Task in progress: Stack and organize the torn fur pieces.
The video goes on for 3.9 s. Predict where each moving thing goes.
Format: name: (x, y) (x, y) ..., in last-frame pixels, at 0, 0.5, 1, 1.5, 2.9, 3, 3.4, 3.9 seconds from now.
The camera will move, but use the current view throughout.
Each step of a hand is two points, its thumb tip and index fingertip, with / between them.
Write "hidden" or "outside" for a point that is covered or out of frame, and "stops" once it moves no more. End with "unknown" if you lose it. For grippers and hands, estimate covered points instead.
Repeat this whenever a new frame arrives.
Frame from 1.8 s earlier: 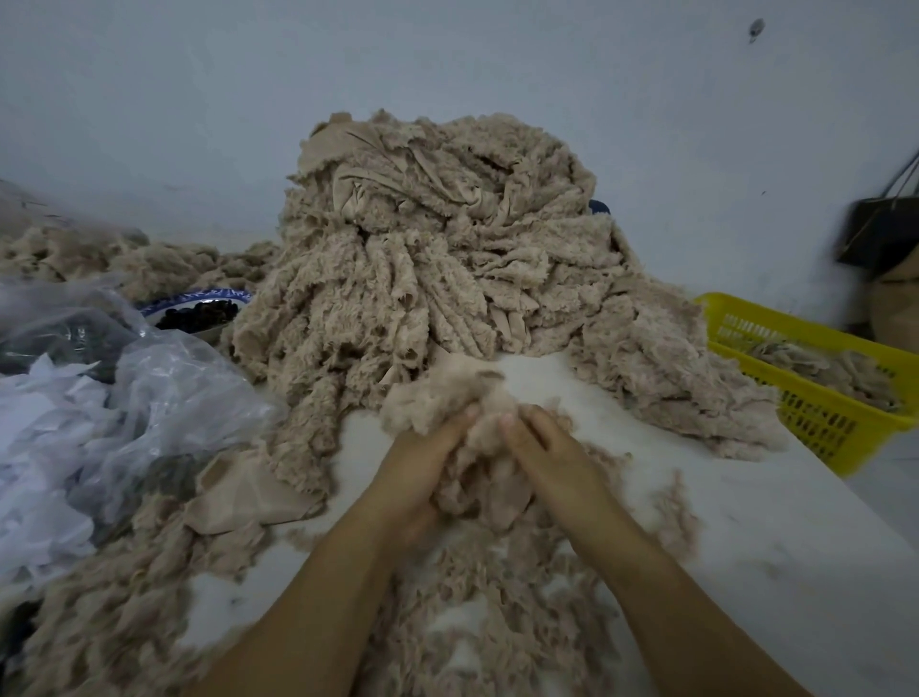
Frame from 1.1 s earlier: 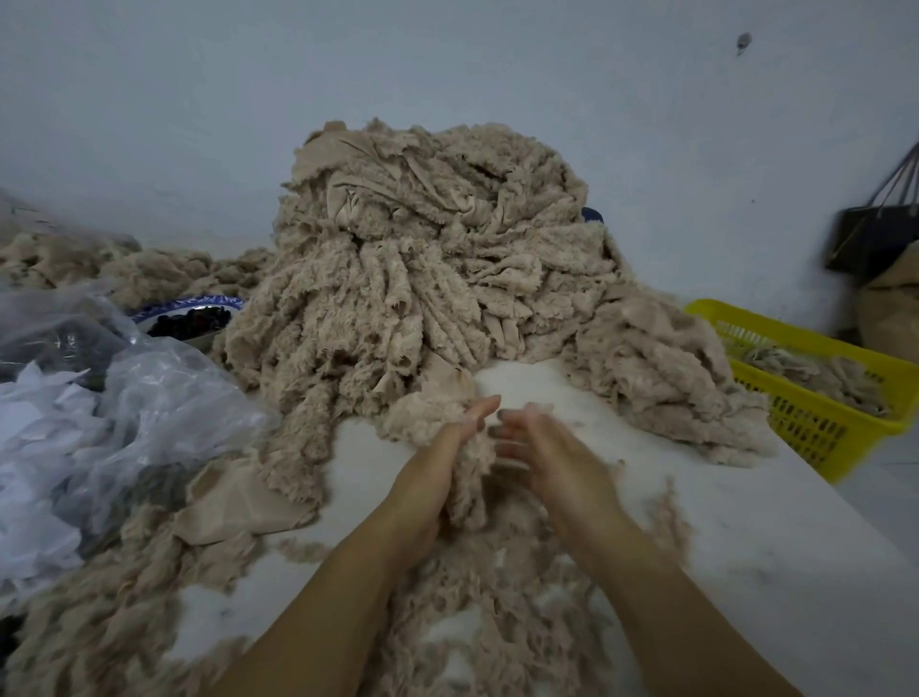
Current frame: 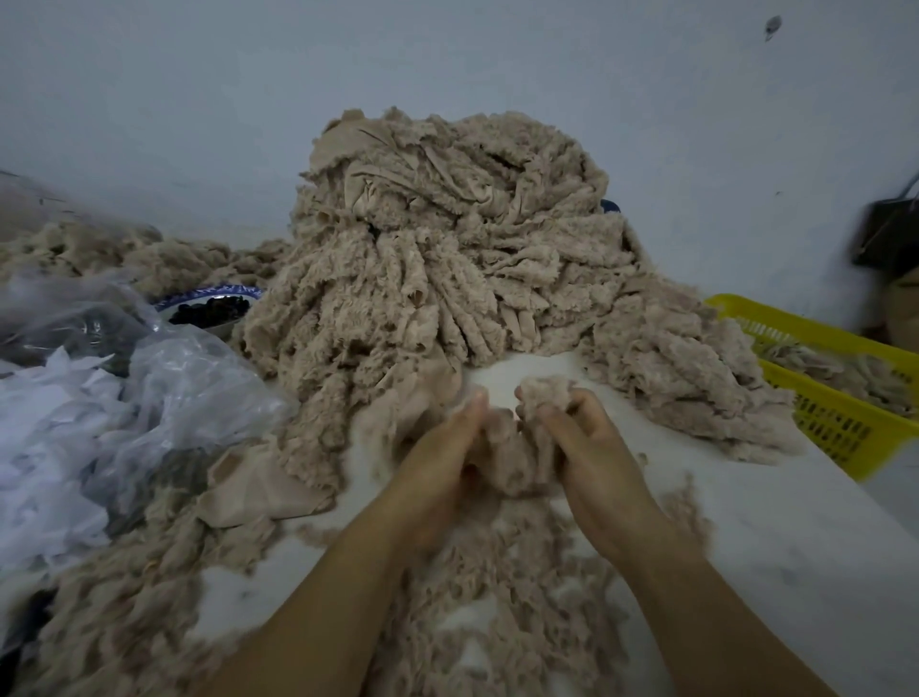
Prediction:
beige fur piece: (517, 438) (506, 466) (525, 423) (501, 419) (670, 351) stops
beige fur piece: hidden hidden hidden hidden (513, 454) (538, 460) (496, 429) (530, 454)
left hand: (482, 381)/(529, 424) (508, 406)/(520, 417) (463, 378)/(492, 407) (506, 427)/(513, 446) (512, 455)/(530, 487) (538, 468)/(546, 499) (416, 394)/(428, 420) (354, 392)/(372, 406)
right hand: (532, 399)/(527, 401) (487, 445)/(484, 454) (581, 403)/(583, 393) (506, 411)/(505, 393) (515, 412)/(494, 442) (533, 414)/(532, 438) (582, 382)/(574, 403) (638, 387)/(630, 388)

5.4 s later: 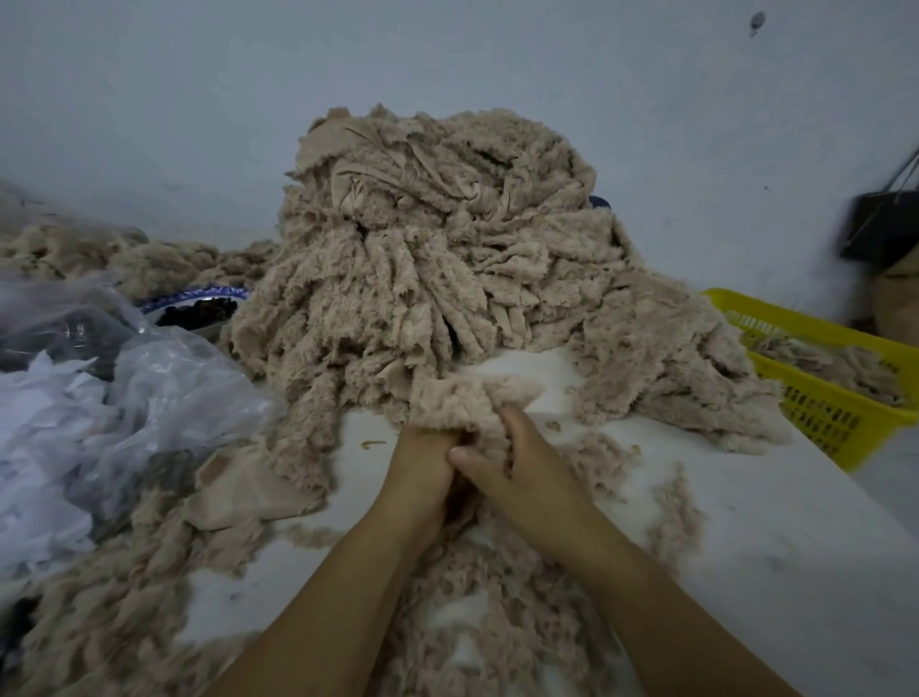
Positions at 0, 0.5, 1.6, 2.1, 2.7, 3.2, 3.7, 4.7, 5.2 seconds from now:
beige fur piece: (471, 410) (465, 418) (475, 442) (489, 454) (505, 461) (486, 454) (561, 437) (463, 425) (521, 435)
left hand: (466, 417)/(490, 411) (416, 369)/(444, 373) (414, 372)/(466, 378) (467, 371)/(496, 390) (499, 416)/(513, 387) (480, 371)/(500, 364) (392, 355)/(404, 342) (455, 375)/(505, 380) (480, 398)/(472, 418)
right hand: (454, 441)/(462, 424) (578, 401)/(557, 412) (543, 387)/(528, 400) (506, 404)/(514, 423) (547, 386)/(526, 395) (490, 418)/(501, 459) (612, 365)/(579, 360) (561, 365)/(530, 383) (557, 391)/(540, 382)

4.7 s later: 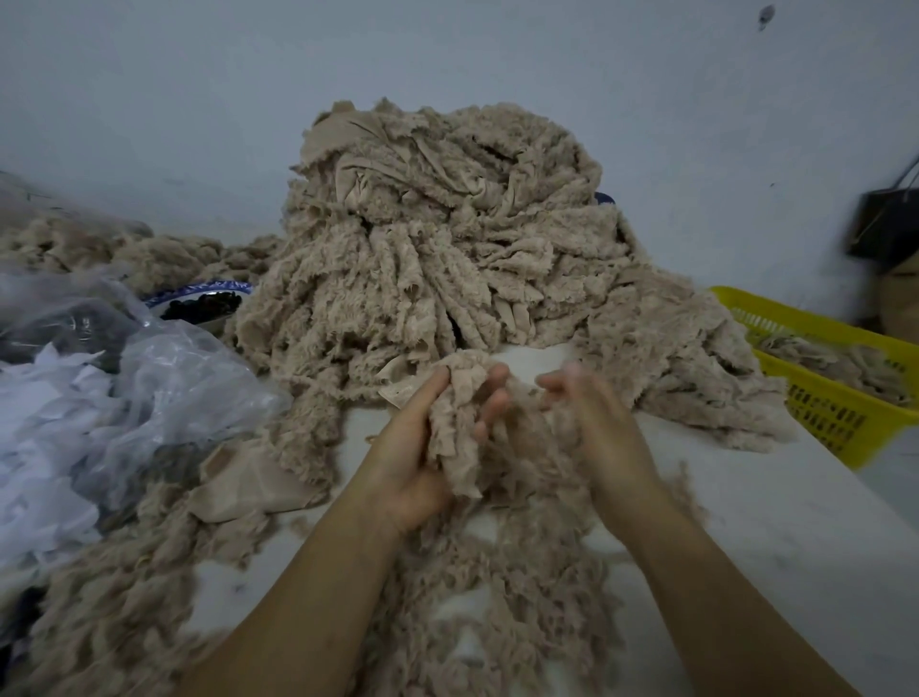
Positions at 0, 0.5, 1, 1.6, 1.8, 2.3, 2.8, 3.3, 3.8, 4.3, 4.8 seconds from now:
beige fur piece: (467, 420) (524, 430) (516, 426) (527, 434) (646, 333) hidden hidden hidden hidden hidden hidden
beige fur piece: (406, 388) (406, 388) (406, 388) (406, 388) (482, 401) (480, 431) (527, 436) (545, 415) (555, 420) (492, 399) (514, 429)
left hand: (459, 369)/(509, 375) (484, 393)/(476, 413) (510, 416)/(520, 394) (515, 418)/(540, 393) (460, 394)/(478, 381) (458, 406)/(455, 416) (523, 440)/(523, 442) (512, 408)/(470, 449) (541, 446)/(516, 444) (426, 370)/(452, 371) (521, 395)/(512, 400)
right hand: (566, 360)/(534, 378) (561, 386)/(544, 377) (547, 387)/(518, 393) (517, 413)/(505, 398) (618, 356)/(602, 343) (498, 436)/(482, 427) (523, 389)/(493, 416) (612, 370)/(571, 368) (608, 367)/(563, 361) (579, 389)/(575, 386) (509, 407)/(497, 410)

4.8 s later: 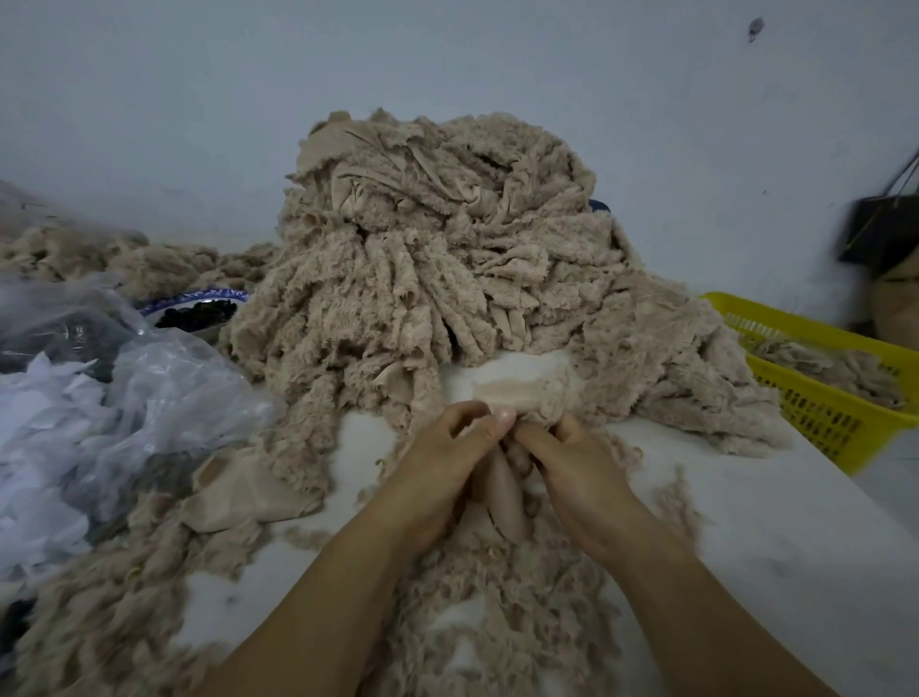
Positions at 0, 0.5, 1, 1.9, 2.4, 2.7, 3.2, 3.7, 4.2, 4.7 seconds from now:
beige fur piece: (510, 438) (483, 448) (453, 432) (442, 416) (465, 409) (516, 403) (747, 327) (753, 412) stops
beige fur piece: hidden hidden hidden hidden hidden (421, 405) (429, 414) (498, 414) (473, 427) (469, 410)
left hand: (516, 402)/(508, 407) (480, 393)/(483, 387) (418, 375)/(444, 369) (414, 365)/(435, 376) (444, 368)/(472, 367) (501, 406)/(514, 409) (443, 431)/(419, 428) (545, 478)/(560, 486) (390, 373)/(428, 365) (430, 378)/(464, 382)
right hand: (505, 415)/(493, 418) (534, 404)/(508, 410) (517, 394)/(474, 410) (545, 380)/(528, 420) (526, 423)/(534, 443) (493, 403)/(471, 407) (617, 368)/(574, 379) (527, 414)/(509, 418) (534, 413)/(539, 441) (549, 387)/(523, 401)

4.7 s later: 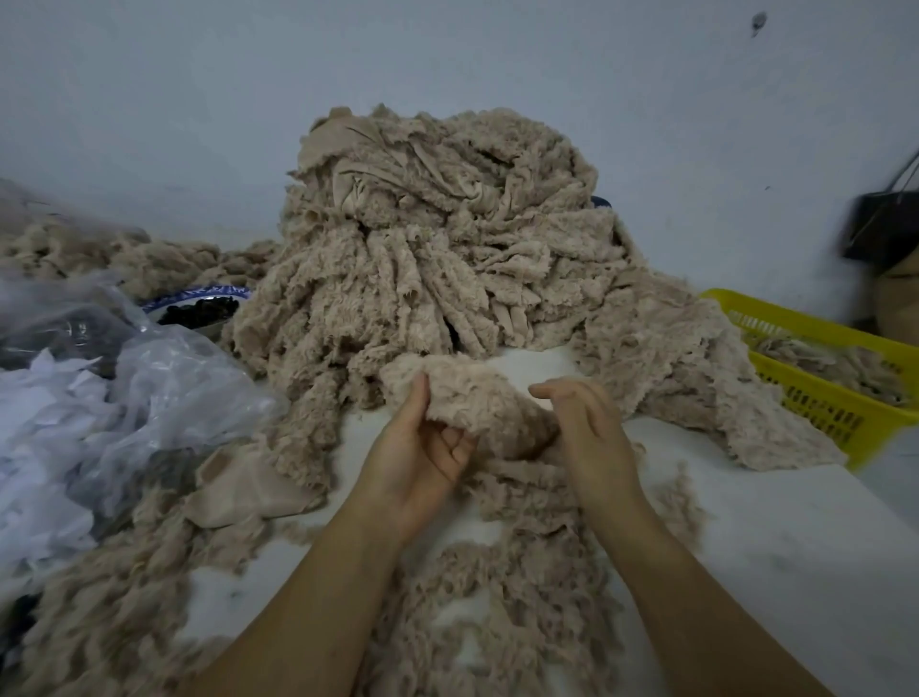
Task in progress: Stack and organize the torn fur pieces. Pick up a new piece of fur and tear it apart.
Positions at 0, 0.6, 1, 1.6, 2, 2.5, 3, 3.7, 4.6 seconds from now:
beige fur piece: (471, 405) (505, 431) (504, 435) (470, 395) (462, 423) (470, 439) (499, 413) (476, 432) (511, 427)
left hand: (433, 374)/(467, 378) (509, 411)/(491, 431) (505, 408)/(498, 427) (497, 388)/(521, 426) (443, 388)/(487, 380) (440, 378)/(460, 376) (375, 365)/(433, 363) (429, 415)/(436, 354) (448, 363)/(520, 405)
right hand: (551, 383)/(525, 396) (528, 395)/(508, 426) (529, 382)/(516, 422) (465, 439)/(459, 440) (494, 406)/(499, 395) (498, 414)/(534, 441) (568, 388)/(561, 404) (577, 401)/(567, 384) (561, 371)/(529, 379)

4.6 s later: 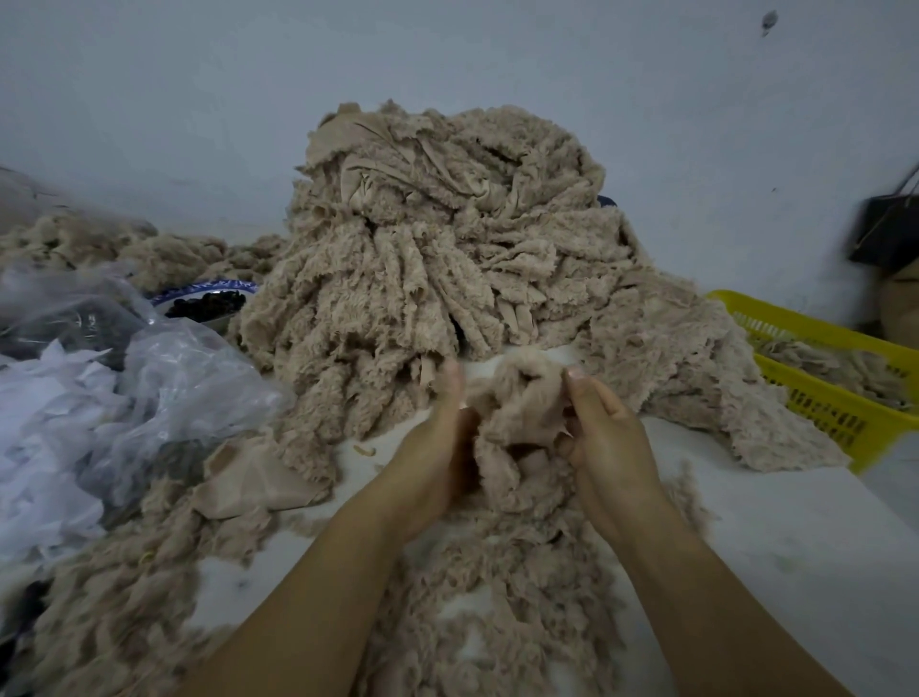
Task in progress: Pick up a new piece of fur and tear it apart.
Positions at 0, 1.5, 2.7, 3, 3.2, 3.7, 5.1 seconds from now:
beige fur piece: (517, 424) (470, 430) (475, 446) (496, 438) (485, 428) (475, 439) (446, 409)
left hand: (455, 359)/(525, 402) (383, 387)/(384, 370) (425, 379)/(443, 375) (500, 398)/(506, 423) (531, 424)/(537, 439) (453, 371)/(477, 388) (380, 357)/(398, 350)
right hand: (566, 369)/(534, 377) (552, 385)/(582, 427) (619, 368)/(590, 391) (521, 387)/(502, 399) (511, 392)/(514, 423) (621, 380)/(610, 394) (573, 364)/(562, 388)

